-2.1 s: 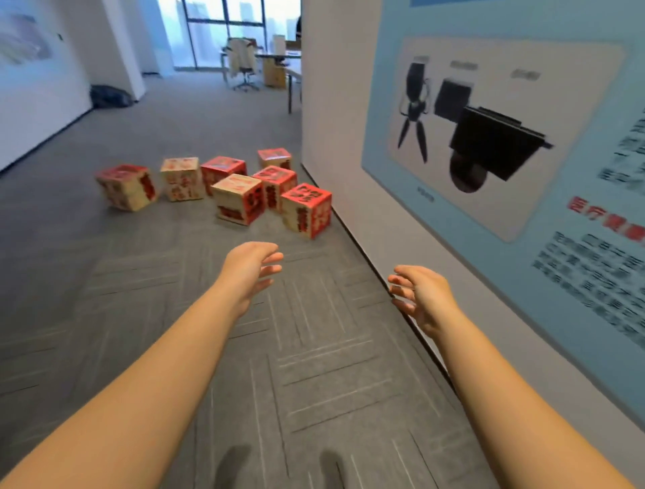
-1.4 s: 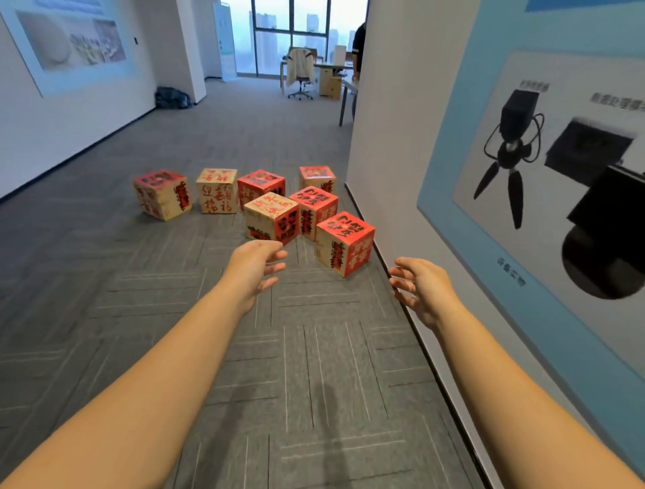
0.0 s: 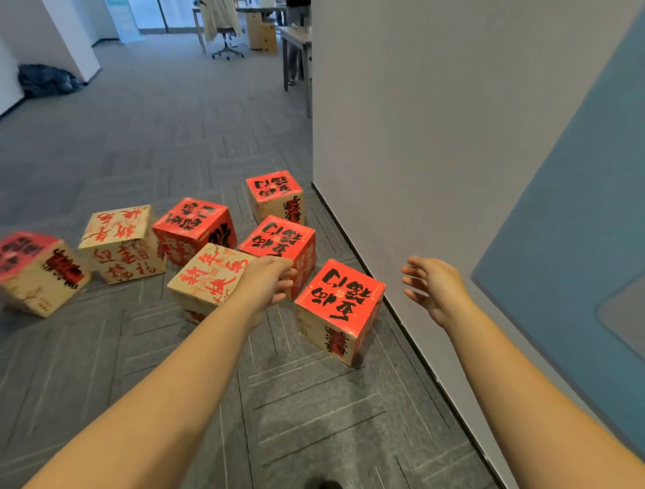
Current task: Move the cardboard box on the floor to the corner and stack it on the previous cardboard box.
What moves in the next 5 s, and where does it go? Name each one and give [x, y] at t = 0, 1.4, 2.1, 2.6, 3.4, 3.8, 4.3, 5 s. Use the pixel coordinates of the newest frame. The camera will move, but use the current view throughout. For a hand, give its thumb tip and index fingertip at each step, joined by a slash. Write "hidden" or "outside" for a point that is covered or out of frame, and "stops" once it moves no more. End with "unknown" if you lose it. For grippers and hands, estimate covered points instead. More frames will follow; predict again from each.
red-topped cardboard box with black calligraphy: [340, 310] [344, 302] [353, 286] [374, 250] outside hidden hidden hidden
left hand: [290, 258]/[295, 262] [307, 291]/[305, 290] [314, 272]/[317, 272] [318, 221]/[324, 222] [478, 377]/[484, 385] unknown
right hand: [409, 260]/[408, 262] [358, 323]/[358, 321] [364, 307]/[362, 305] [386, 265]/[382, 265] outside unknown

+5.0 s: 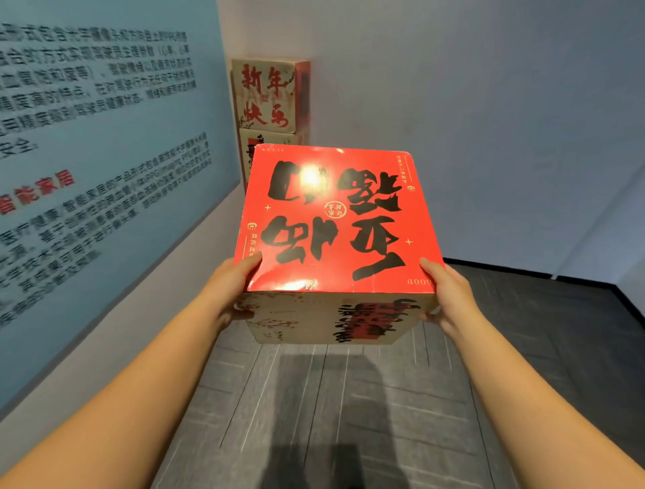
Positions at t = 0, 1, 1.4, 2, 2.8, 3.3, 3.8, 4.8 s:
red-topped cardboard box with black calligraphy: [338, 240] [354, 112] [345, 122] [336, 166] [331, 193] [328, 195] stops
left hand: [262, 252]/[268, 259] [321, 149]/[325, 151] [318, 155]/[320, 159] [316, 181]/[314, 184] [311, 203]/[304, 207] [306, 208]/[301, 212] [300, 206]/[294, 208] [303, 208]/[294, 208]
right hand: [418, 261]/[417, 262] [391, 151]/[389, 150] [374, 154]/[373, 153] [362, 181]/[360, 181] [353, 204]/[352, 204] [348, 210]/[348, 210] [341, 211]/[343, 211] [341, 210]/[342, 211]

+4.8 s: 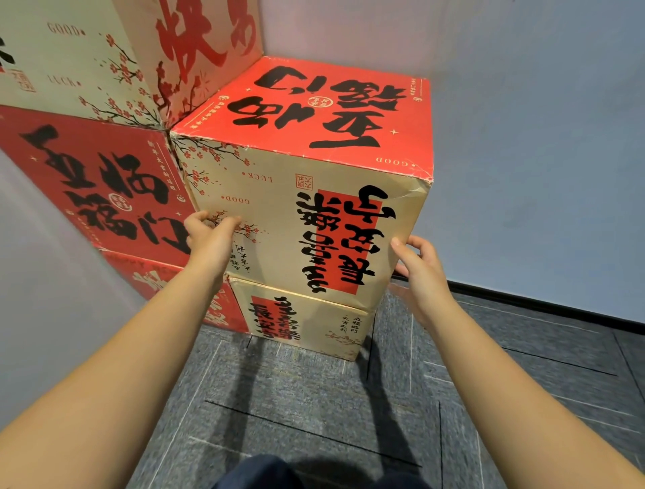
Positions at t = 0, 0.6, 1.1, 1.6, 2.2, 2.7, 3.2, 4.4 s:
left hand: [238, 216]/[208, 211] [219, 216]/[202, 206] [227, 225]/[222, 220] unknown
right hand: [391, 237]/[394, 233] [397, 237]/[396, 236] [403, 241]/[406, 238] unknown

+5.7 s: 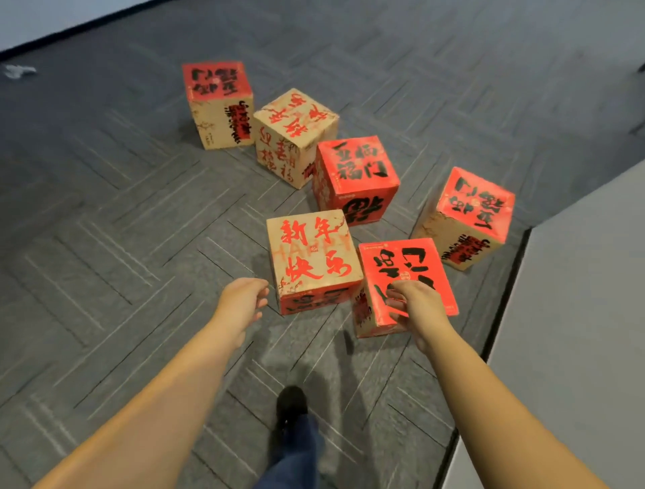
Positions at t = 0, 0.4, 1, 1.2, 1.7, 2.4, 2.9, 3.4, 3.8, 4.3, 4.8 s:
tan-topped cardboard box with red calligraphy: [313, 260] [313, 260] [309, 252] [305, 252] [291, 202] [96, 143] outside hidden hidden hidden hidden
left hand: [264, 280]/[268, 283] [282, 276]/[284, 277] [282, 279]/[280, 279] [276, 274]/[274, 273] [238, 222]/[240, 224] outside unknown
right hand: [391, 285]/[392, 288] [365, 274]/[365, 272] [349, 272]/[352, 272] [346, 264]/[353, 268] [357, 196]/[370, 207] [226, 92]/[237, 83] outside unknown

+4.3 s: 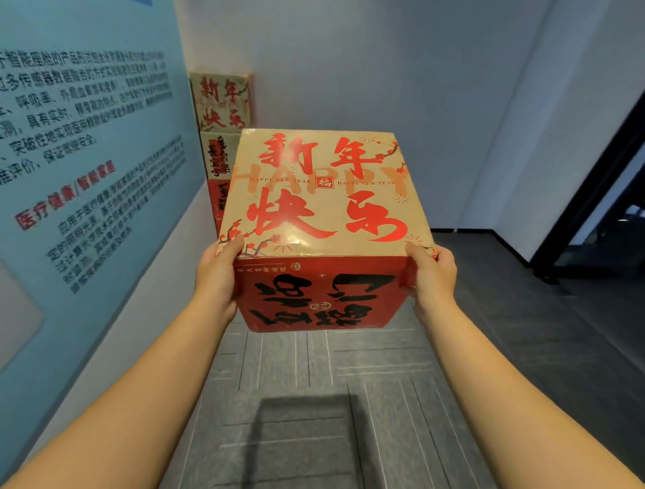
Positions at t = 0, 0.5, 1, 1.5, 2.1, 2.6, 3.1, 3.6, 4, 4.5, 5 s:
tan-topped cardboard box with red calligraphy: [324, 227] [301, 172] [301, 133] [313, 120] [293, 119] [284, 129] [282, 136] stops
left hand: [243, 236]/[243, 235] [255, 169]/[255, 173] [268, 131]/[267, 131] [288, 119]/[288, 120] [272, 117]/[270, 122] [266, 128]/[264, 131] [264, 136]/[262, 138] [262, 135]/[262, 139] [259, 135]/[258, 140] [258, 136]/[259, 139] [260, 132]/[261, 131]
right hand: [408, 243]/[416, 243] [350, 172]/[356, 174] [337, 135]/[341, 137] [340, 120]/[343, 121] [315, 118]/[317, 119] [305, 133]/[308, 133] [302, 140]/[305, 141] [301, 138]/[301, 139] [299, 139]/[300, 141] [298, 140]/[300, 142] [302, 131]/[303, 133]

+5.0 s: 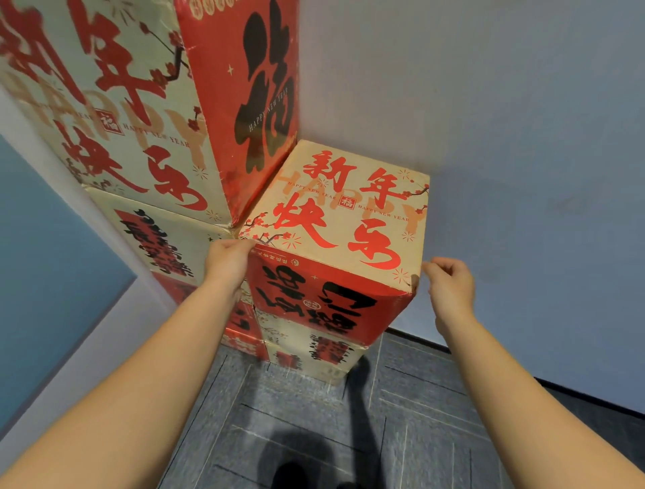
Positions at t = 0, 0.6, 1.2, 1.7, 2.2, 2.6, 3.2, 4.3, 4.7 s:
left hand: [256, 239]/[258, 244] outside unknown
right hand: [424, 261]/[427, 258] [224, 327]/[224, 344] unknown

